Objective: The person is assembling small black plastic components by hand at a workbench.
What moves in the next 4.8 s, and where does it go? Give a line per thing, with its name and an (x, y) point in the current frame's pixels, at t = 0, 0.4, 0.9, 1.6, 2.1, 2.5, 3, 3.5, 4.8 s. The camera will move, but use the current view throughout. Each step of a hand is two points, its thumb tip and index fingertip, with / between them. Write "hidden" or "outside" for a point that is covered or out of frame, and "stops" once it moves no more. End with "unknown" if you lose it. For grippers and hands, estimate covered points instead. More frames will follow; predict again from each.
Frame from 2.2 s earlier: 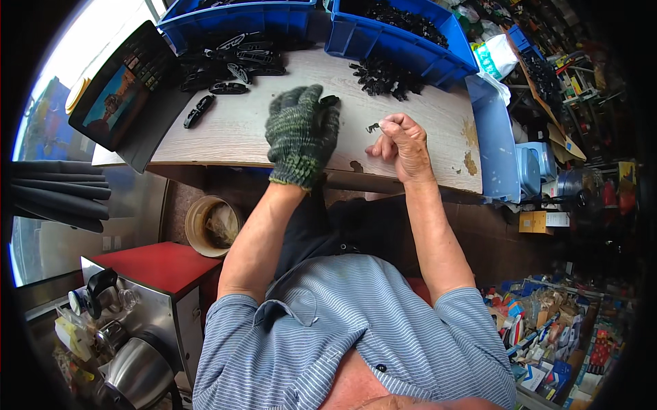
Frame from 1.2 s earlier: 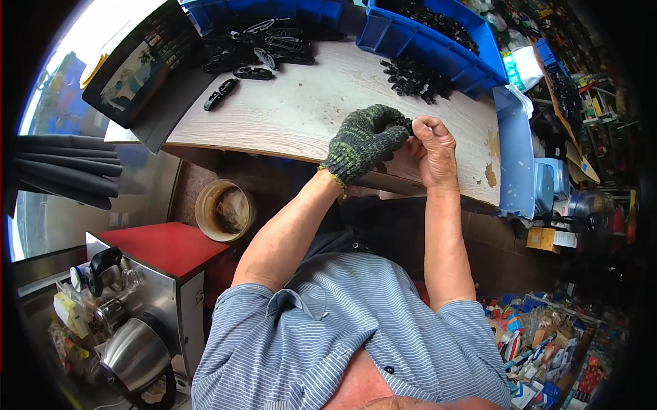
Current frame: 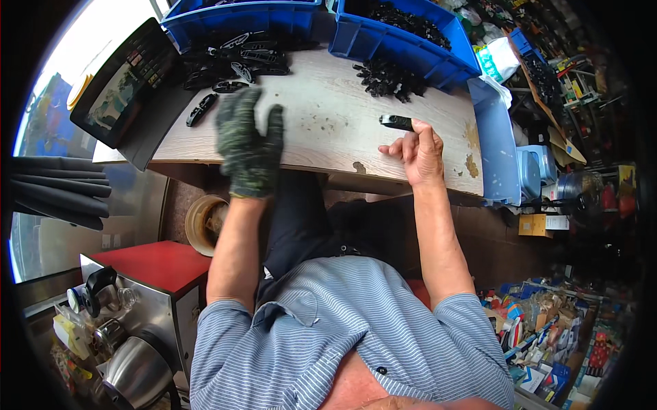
black oblong plastic housing: (201, 110) (239, 106) (306, 109) (300, 111) (300, 111) (308, 107) (359, 127) hidden (455, 117)
small black plastic clip: hidden hidden (398, 96) (378, 118) (375, 118) (371, 118) hidden hidden hidden
left hand: (286, 111)/(275, 93) (232, 116)/(228, 107) (299, 113)/(296, 104) (367, 126)/(365, 109) (370, 113)/(369, 118) (306, 107)/(299, 98) (356, 135)/(353, 120) (361, 132)/(359, 128) (240, 97)/(242, 81)
right hand: (416, 120)/(415, 143) (456, 114)/(452, 123) (396, 86)/(400, 91) (384, 117)/(384, 121) (376, 121)/(374, 120) (381, 121)/(379, 120) (375, 123)/(372, 120) (368, 126)/(368, 124) (458, 117)/(452, 128)

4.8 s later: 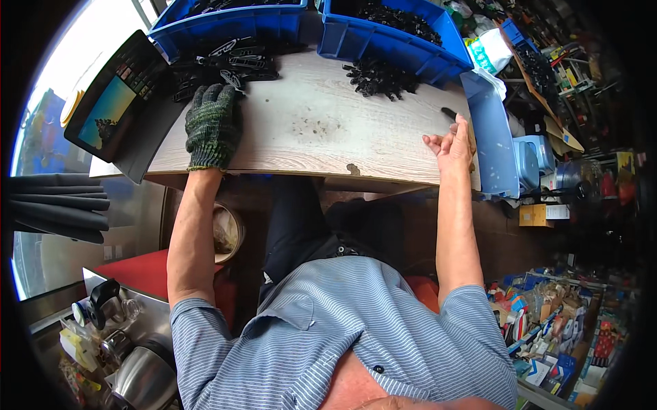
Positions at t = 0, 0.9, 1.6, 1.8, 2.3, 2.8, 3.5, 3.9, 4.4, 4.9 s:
black oblong plastic housing: hidden (298, 105) (297, 107) (297, 107) (304, 104) (369, 127) hidden hidden (396, 120) (464, 108)
small black plastic clip: hidden (396, 98) (390, 115) (384, 115) (384, 119) hidden hidden hidden hidden hidden
left hand: (233, 103)/(234, 87) (323, 127)/(322, 113) (382, 116)/(382, 110) (380, 117)/(380, 112) (300, 107)/(293, 98) (362, 137)/(362, 121) (368, 121)/(363, 122) (360, 122)/(357, 123) (258, 92)/(267, 72) (269, 101)/(277, 93)
right hand: (454, 113)/(448, 124) (397, 98)/(399, 103) (398, 113)/(393, 119) (392, 116)/(390, 117) (393, 119)/(393, 120) (383, 120)/(382, 117) (378, 120)/(376, 117) (371, 120)/(379, 138) (416, 115)/(415, 141) (438, 110)/(440, 116)

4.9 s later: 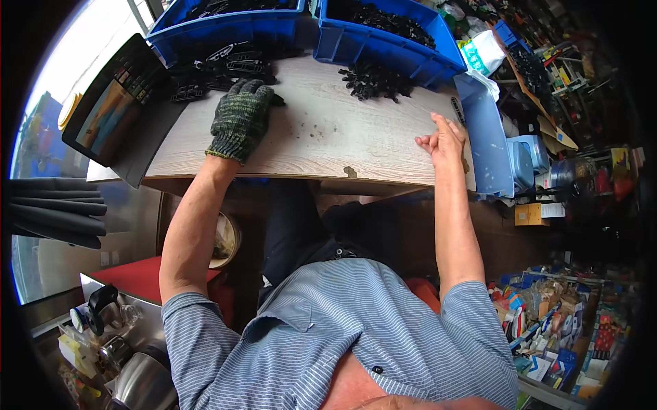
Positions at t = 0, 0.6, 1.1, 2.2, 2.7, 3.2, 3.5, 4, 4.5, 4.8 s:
black oblong plastic housing: (271, 98) (292, 104) (292, 104) (292, 104) (309, 102) (343, 112) (382, 133) hidden hidden hidden
small black plastic clip: hidden (394, 99) (398, 112) (378, 126) (380, 127) (383, 123) hidden hidden hidden hidden
left hand: (266, 105)/(273, 97) (313, 130)/(313, 117) (360, 131)/(360, 116) (340, 114)/(330, 98) (306, 122)/(299, 113) (334, 121)/(330, 109) (375, 144)/(375, 135) (383, 132)/(379, 132) (376, 125)/(370, 128) (377, 133)/(372, 132)
right hand: (432, 113)/(434, 119) (395, 100)/(399, 103) (406, 112)/(403, 119) (389, 124)/(387, 125) (390, 124)/(389, 125) (394, 122)/(391, 123) (397, 128)/(394, 126) (392, 130)/(391, 128) (386, 125)/(388, 141) (386, 129)/(392, 146)

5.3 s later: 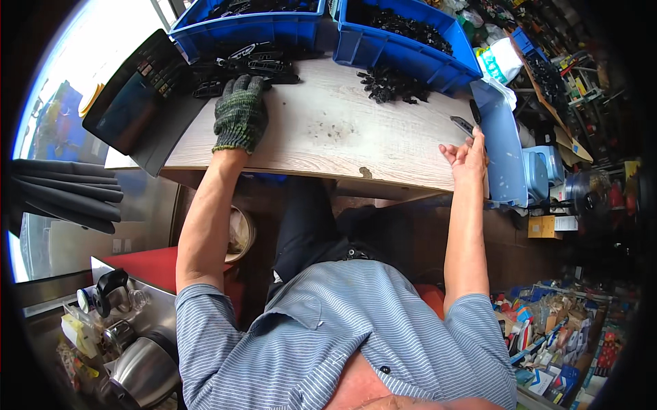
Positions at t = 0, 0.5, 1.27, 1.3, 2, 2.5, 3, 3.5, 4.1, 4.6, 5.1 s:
black oblong plastic housing: (259, 85) (325, 99) (318, 101) (318, 101) (318, 101) (323, 101) (390, 129) hidden hidden (395, 129) (484, 118)
black oblong plastic housing: hidden (282, 79) (282, 79) (282, 79) (282, 79) (282, 79) (282, 79) (282, 79) (282, 79) (282, 79) (319, 94)
small black plastic clip: hidden hidden (407, 113) (404, 114) (391, 121) (391, 126) hidden hidden hidden hidden hidden
left hand: (263, 95)/(266, 81) (325, 117)/(330, 102) (365, 130)/(365, 113) (368, 127)/(369, 109) (387, 121)/(386, 119) (321, 102)/(314, 90) (381, 139)/(380, 125) (392, 134)/(389, 130) (385, 126)/(382, 128) (342, 106)/(337, 91) (320, 108)/(327, 96)
right hand: (473, 127)/(465, 139) (429, 107)/(432, 109) (416, 113)/(416, 119) (414, 115)/(414, 121) (400, 123)/(397, 123) (401, 124)/(400, 125) (408, 125)/(404, 123) (400, 130)/(400, 127) (394, 125)/(397, 137) (412, 125)/(414, 141) (457, 118)/(457, 124)

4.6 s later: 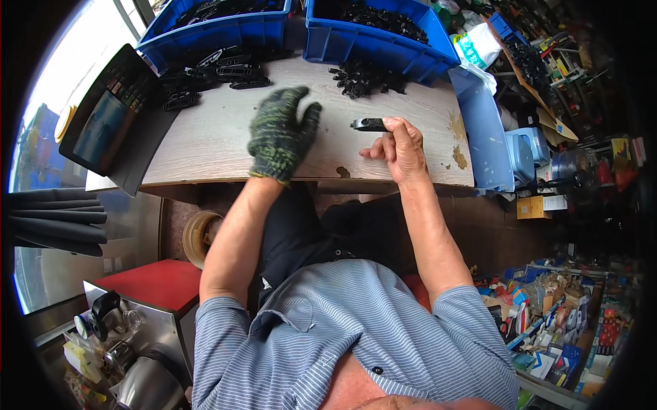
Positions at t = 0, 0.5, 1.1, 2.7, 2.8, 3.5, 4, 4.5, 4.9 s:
black oblong plastic housing: (371, 124) (465, 105) hidden hidden hidden hidden hidden hidden hidden
black oblong plastic housing: (250, 84) (289, 95) (298, 106) (306, 107) (306, 107) (371, 133) hidden hidden hidden
small black plastic clip: hidden hidden (397, 90) (378, 126) (379, 125) hidden hidden hidden hidden
left hand: (313, 105)/(307, 90) (291, 109)/(297, 96) (308, 128)/(301, 111) (316, 101)/(307, 87) (311, 101)/(302, 89) (370, 141)/(370, 128) (370, 131)/(366, 130) (364, 129)/(361, 128) (368, 136)/(363, 126)
right hand: (389, 118)/(392, 135) (436, 107)/(436, 112) (401, 92)/(403, 94) (389, 127)/(388, 127) (389, 126)/(388, 126) (384, 128)/(383, 126) (379, 129)/(378, 126) (373, 126)/(378, 143) (378, 128)/(387, 145)

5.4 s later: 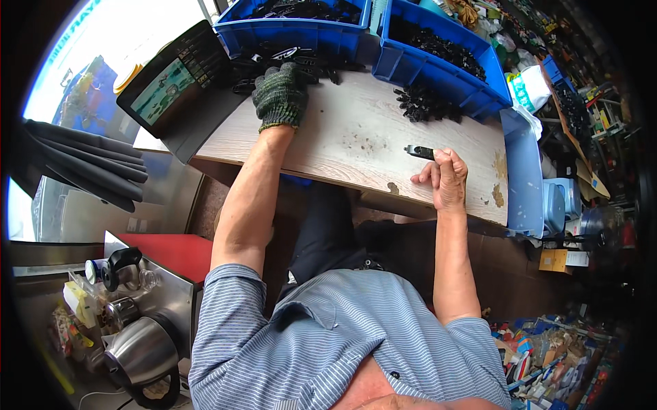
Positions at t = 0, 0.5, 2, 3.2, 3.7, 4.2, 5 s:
black oblong plastic housing: hidden (299, 78) (373, 123) stops
small black plastic clip: hidden hidden hidden (452, 121) (454, 130) (441, 136) (415, 148)
left hand: (299, 75)/(293, 71) (301, 92)/(302, 82) (364, 129)/(361, 120) (364, 128)/(359, 119) (363, 126)/(362, 113) (418, 141)/(414, 155) (411, 149)/(410, 140)
right hand: (438, 149)/(442, 167) (443, 149)/(443, 167) (451, 122)/(454, 121) (451, 126)/(456, 130) (452, 133)/(453, 136) (415, 150)/(415, 148) (416, 154)/(417, 150)

